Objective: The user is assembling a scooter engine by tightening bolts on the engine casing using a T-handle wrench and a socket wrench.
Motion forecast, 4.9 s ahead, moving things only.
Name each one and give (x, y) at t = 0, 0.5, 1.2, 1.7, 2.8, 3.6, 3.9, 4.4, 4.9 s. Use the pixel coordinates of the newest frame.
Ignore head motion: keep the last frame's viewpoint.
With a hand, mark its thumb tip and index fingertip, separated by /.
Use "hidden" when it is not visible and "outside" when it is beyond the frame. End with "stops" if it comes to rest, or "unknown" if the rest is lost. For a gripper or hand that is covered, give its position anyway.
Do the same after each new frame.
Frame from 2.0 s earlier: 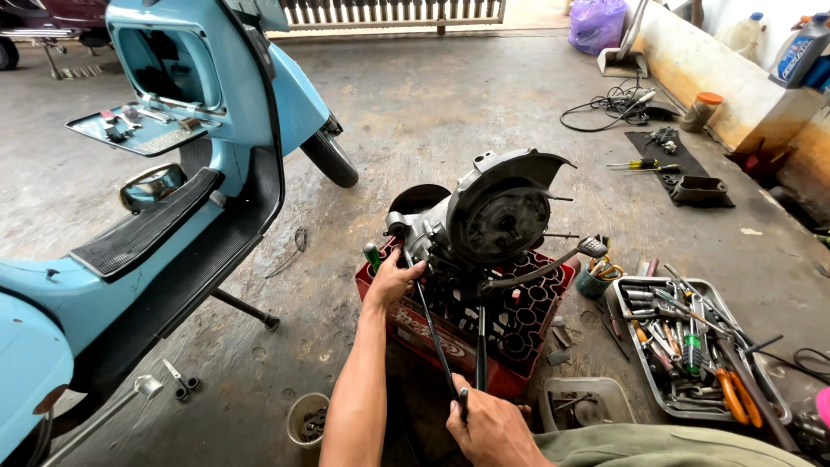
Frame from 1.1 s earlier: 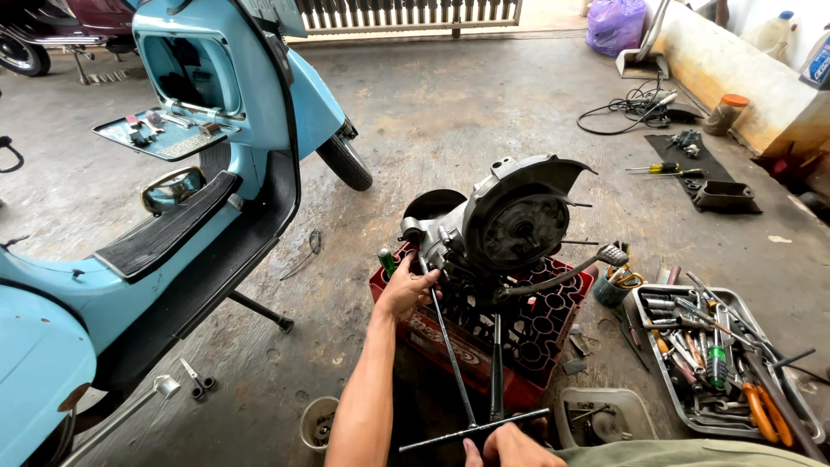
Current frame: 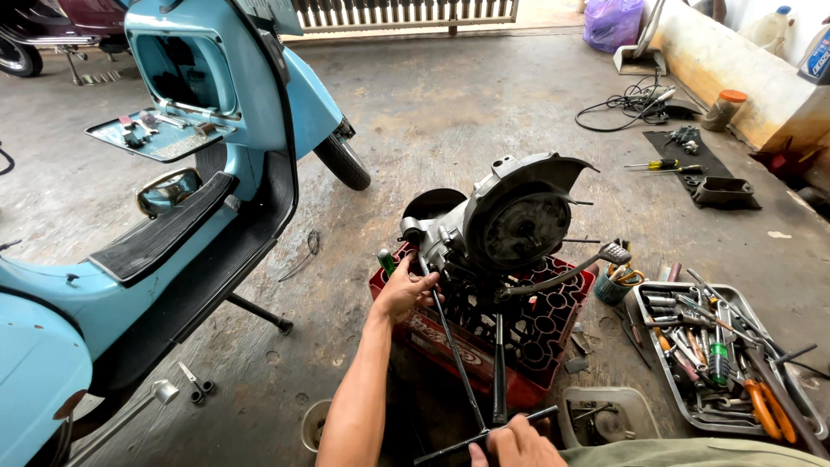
right hand: (473, 444)/(495, 441) (468, 425)/(477, 390) (454, 408)/(469, 401) (441, 347)/(444, 305) (453, 423)/(458, 358) (454, 413)/(459, 358) (452, 407)/(458, 355) (466, 392)/(467, 357) (512, 418)/(556, 384)

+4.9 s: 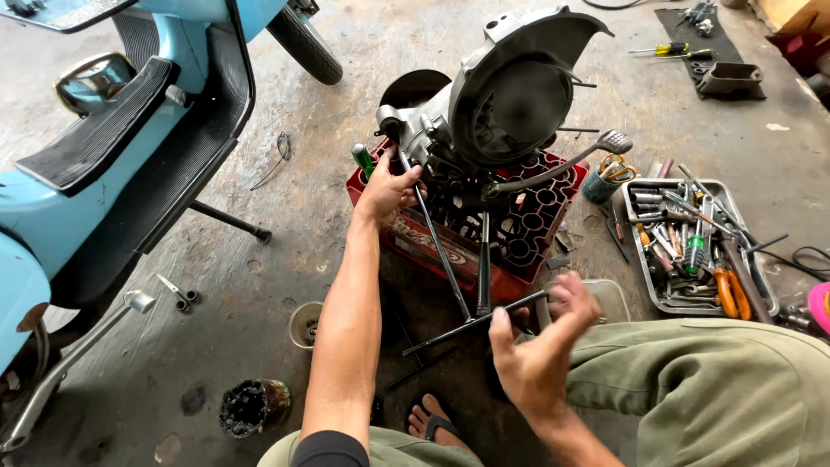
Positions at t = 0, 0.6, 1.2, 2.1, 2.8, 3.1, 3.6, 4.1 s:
right hand: (500, 314)/(547, 279) (440, 301)/(449, 268) (458, 292)/(447, 268) (473, 310)/(473, 332) (455, 328)/(454, 327) (452, 328)/(449, 328) (451, 332)/(445, 329) (444, 321)/(462, 333)

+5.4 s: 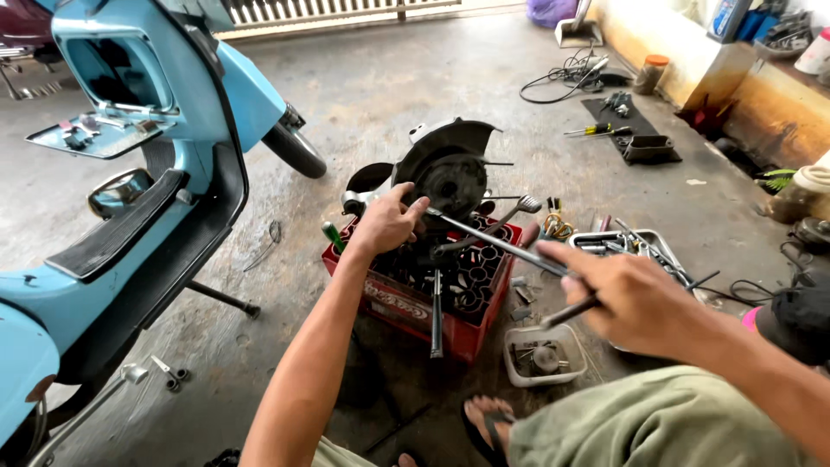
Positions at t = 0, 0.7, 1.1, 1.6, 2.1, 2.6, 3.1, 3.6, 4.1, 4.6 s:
T-handle socket wrench: (506, 248) (616, 226) (583, 287) (582, 315) (568, 301) (567, 227) (563, 218) (552, 220) (524, 195) (515, 151)
grey scooter engine: (434, 185) (450, 184) (451, 181) (457, 181) (462, 181) (464, 177) (452, 178) (440, 177) (434, 183) (424, 157)
left hand: (429, 198)/(412, 186) (465, 116)/(435, 123) (473, 125)/(436, 140) (478, 125)/(441, 137) (480, 126)/(445, 133) (491, 120)/(469, 110) (489, 125)/(458, 119) (469, 123)/(439, 117) (463, 129)/(435, 118) (422, 104)/(399, 101)
right hand: (570, 290)/(538, 256) (662, 236)/(639, 230) (599, 297)/(591, 287) (620, 352)/(599, 326) (597, 339)/(583, 324) (582, 263)/(568, 254) (578, 238)/(561, 237) (552, 231)/(544, 230) (514, 203)/(509, 223) (505, 169)/(495, 179)

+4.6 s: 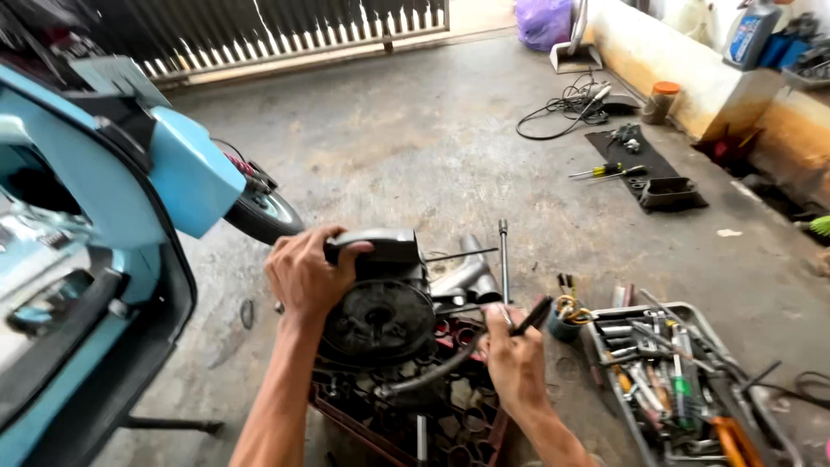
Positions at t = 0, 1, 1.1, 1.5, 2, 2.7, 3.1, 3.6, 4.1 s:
T-handle socket wrench: (506, 279) (438, 338) (437, 342) (441, 345) (475, 372) stops
grey scooter engine: (383, 301) (318, 357) (313, 357) (315, 368) (358, 372) (362, 352) (354, 357) stops
green-handled screwdriver: (290, 370) (290, 370) (290, 370) (290, 370) (286, 377) (280, 387) (156, 392) outside outside
left hand: (372, 238)/(344, 228) (238, 323)/(252, 295) (239, 319)/(252, 292) (259, 347)/(256, 298) (322, 383)/(316, 336) (280, 373)/(273, 349) (136, 384)/(124, 359) outside (330, 437)/(322, 421)
right hand: (494, 308)/(483, 315) (394, 420)/(398, 407) (392, 418)/(400, 403) (402, 425)/(407, 413) (453, 446)/(449, 436) stops

